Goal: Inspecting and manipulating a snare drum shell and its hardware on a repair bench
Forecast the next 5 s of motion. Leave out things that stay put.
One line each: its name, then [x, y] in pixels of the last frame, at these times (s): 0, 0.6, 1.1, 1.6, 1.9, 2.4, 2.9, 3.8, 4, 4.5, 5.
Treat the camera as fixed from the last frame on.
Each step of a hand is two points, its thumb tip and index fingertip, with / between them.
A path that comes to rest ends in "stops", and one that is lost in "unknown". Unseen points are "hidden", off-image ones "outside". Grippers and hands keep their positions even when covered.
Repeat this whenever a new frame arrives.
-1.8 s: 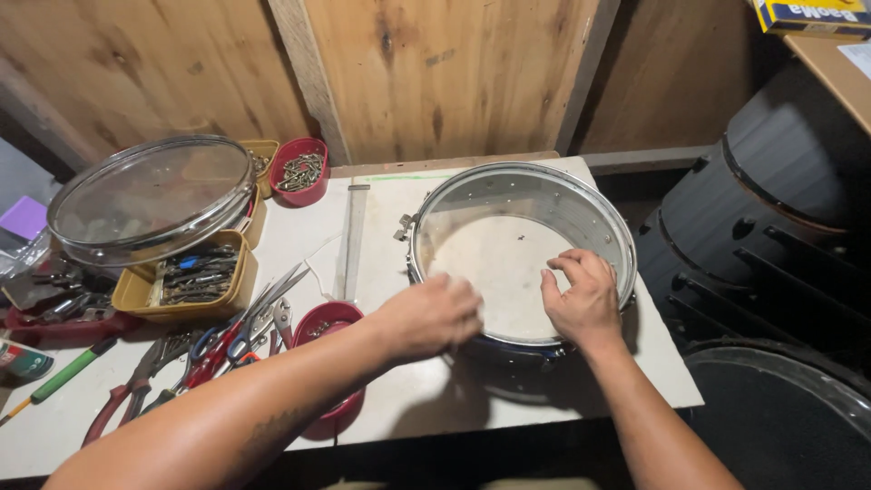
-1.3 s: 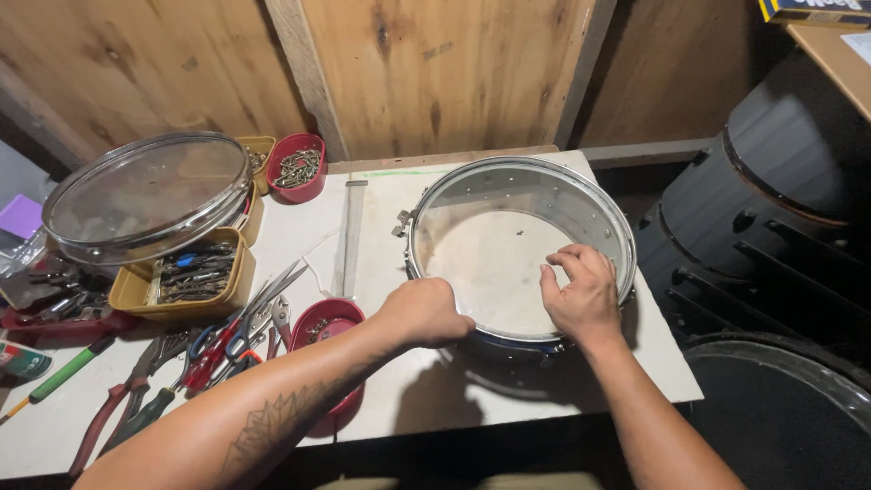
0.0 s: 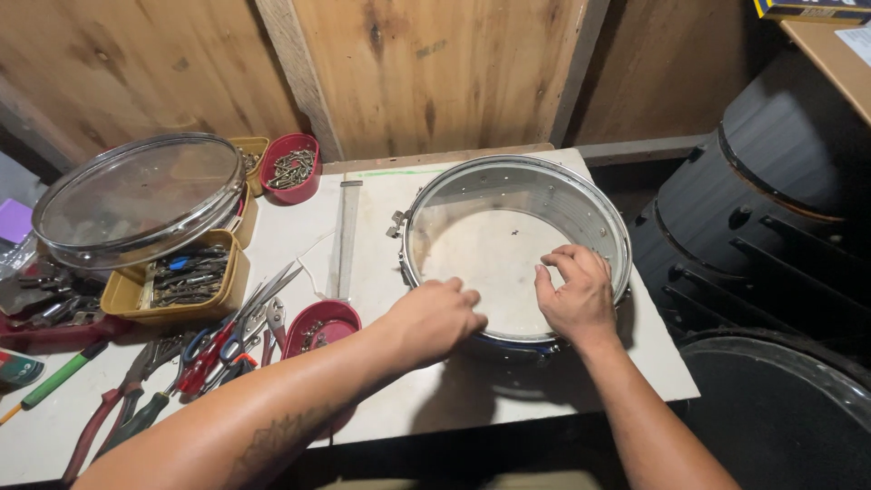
T-shaped metal drum key: hidden [367, 285] [430, 322] [446, 316] [433, 275] [394, 231] hidden hidden hidden hidden hidden
left hand: [466, 323]/[467, 327] [383, 284]/[378, 279] [442, 321]/[434, 328] [464, 322]/[442, 311] [448, 286]/[431, 276] [390, 241]/[387, 238] [406, 239]/[384, 248] [408, 246]/[382, 247] [403, 248]/[410, 254] [411, 250]/[382, 247] [401, 246]/[406, 240]

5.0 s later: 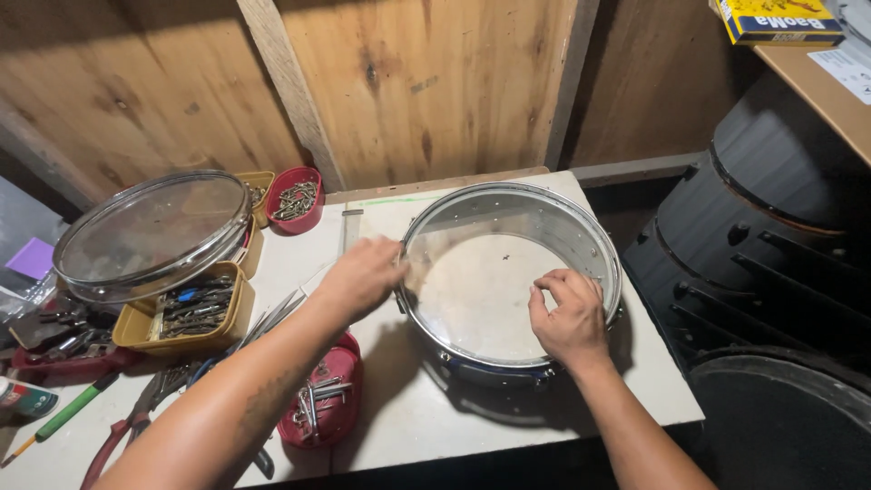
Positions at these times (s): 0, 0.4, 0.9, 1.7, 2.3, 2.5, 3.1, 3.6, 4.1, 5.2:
metal snare drum: [509, 282] [509, 282] [509, 282] [509, 282] [509, 282] [509, 282] [509, 282] [508, 284] [517, 249] [494, 226]
left hand: [396, 272]/[401, 265] [403, 273]/[376, 273] [403, 278]/[407, 275] [389, 303]/[383, 294] [406, 397]/[405, 391] [415, 394]/[406, 381] [454, 388]/[439, 388] [451, 373]/[436, 375] [481, 267]/[445, 271] [414, 160]/[404, 188]
right hand: [535, 288]/[537, 288] [534, 288]/[536, 288] [535, 290]/[537, 288] [534, 290]/[536, 288] [546, 292]/[546, 287] [583, 313]/[583, 307] [539, 406]/[563, 416] [553, 380]/[573, 389] [666, 321]/[633, 282] [584, 243]/[581, 212]

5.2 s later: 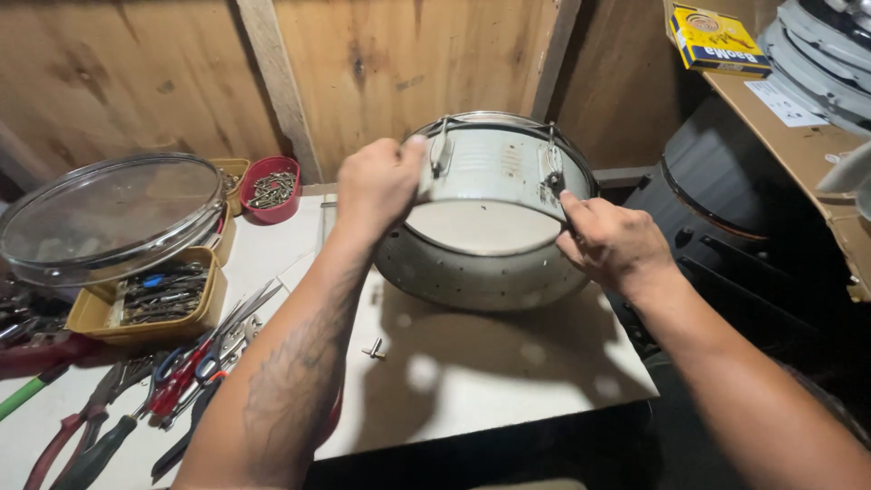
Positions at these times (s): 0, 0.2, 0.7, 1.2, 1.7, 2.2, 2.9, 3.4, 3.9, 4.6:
metal snare drum: [483, 212] [491, 221] [503, 222] [512, 222] [514, 221] [517, 276] [524, 310] stops
left hand: [420, 141]/[404, 170] [383, 193]/[374, 217] [410, 316]/[395, 310] [431, 312]/[427, 334] [425, 282]/[420, 299] [404, 260]/[401, 283] [428, 246]/[424, 254] [443, 284]/[398, 328] [437, 322]/[410, 348] [379, 336]/[374, 330]
right hand: [569, 227]/[567, 198] [566, 220]/[566, 188] [599, 201]/[588, 173] [610, 176]/[599, 160] [598, 156]/[598, 157] [606, 221]/[622, 226] [625, 319]/[642, 284] [616, 339]/[647, 321] [567, 333]/[570, 321] [460, 388]/[472, 367]

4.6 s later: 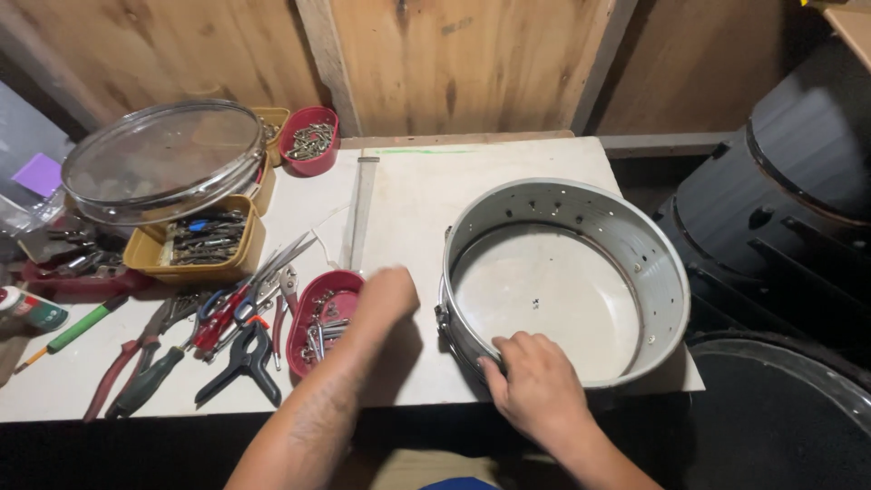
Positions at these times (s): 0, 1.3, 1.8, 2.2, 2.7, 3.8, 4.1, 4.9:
metal snare drum: [563, 289] [627, 251] [635, 252] [634, 255] [634, 253] [625, 259] [621, 261] [618, 263]
T-shaped metal drum key: hidden [478, 206] [493, 190] [488, 197] [492, 192] [478, 209] [482, 212] [480, 221]
left hand: [405, 299]/[402, 292] [469, 211]/[470, 201] [480, 203]/[482, 192] [478, 213]/[482, 215] [483, 207]/[485, 211] [482, 232]/[463, 194] [472, 212]/[481, 227] [468, 210]/[469, 239]
right hand: [482, 361]/[496, 342] [692, 175]/[690, 177] [697, 181]/[690, 187] [696, 186]/[684, 191] [695, 186]/[680, 198] [682, 193]/[667, 213] [680, 195]/[666, 211] [678, 202]/[666, 215]

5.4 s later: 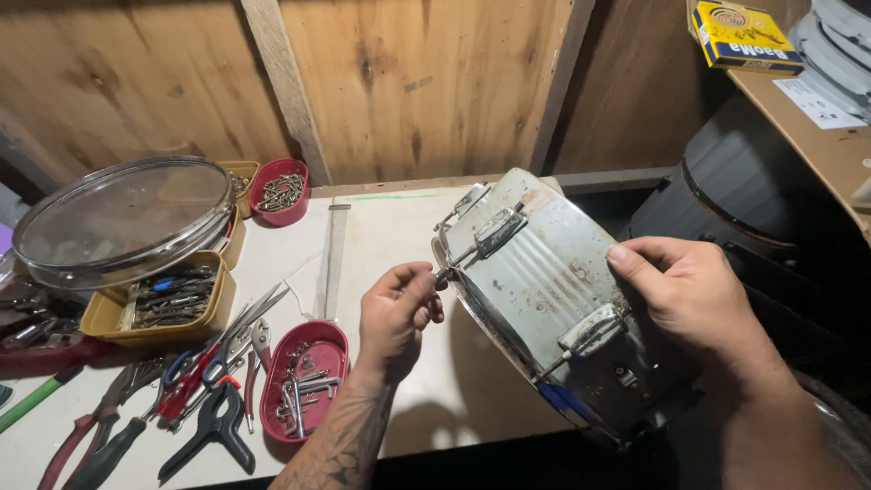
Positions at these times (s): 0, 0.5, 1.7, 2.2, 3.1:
metal snare drum: [569, 306] [558, 311] [552, 326] [549, 319] [545, 316]
T-shaped metal drum key: [442, 276] [426, 288] [413, 309] [423, 350] hidden
left hand: [429, 277]/[430, 269] [416, 273]/[430, 306] [429, 319]/[419, 286] [417, 347]/[451, 306] [431, 344]/[445, 330]
right hand: [613, 252]/[604, 263] [597, 262]/[589, 273] [497, 340]/[506, 347] [484, 396]/[496, 401] [482, 400]/[494, 405]

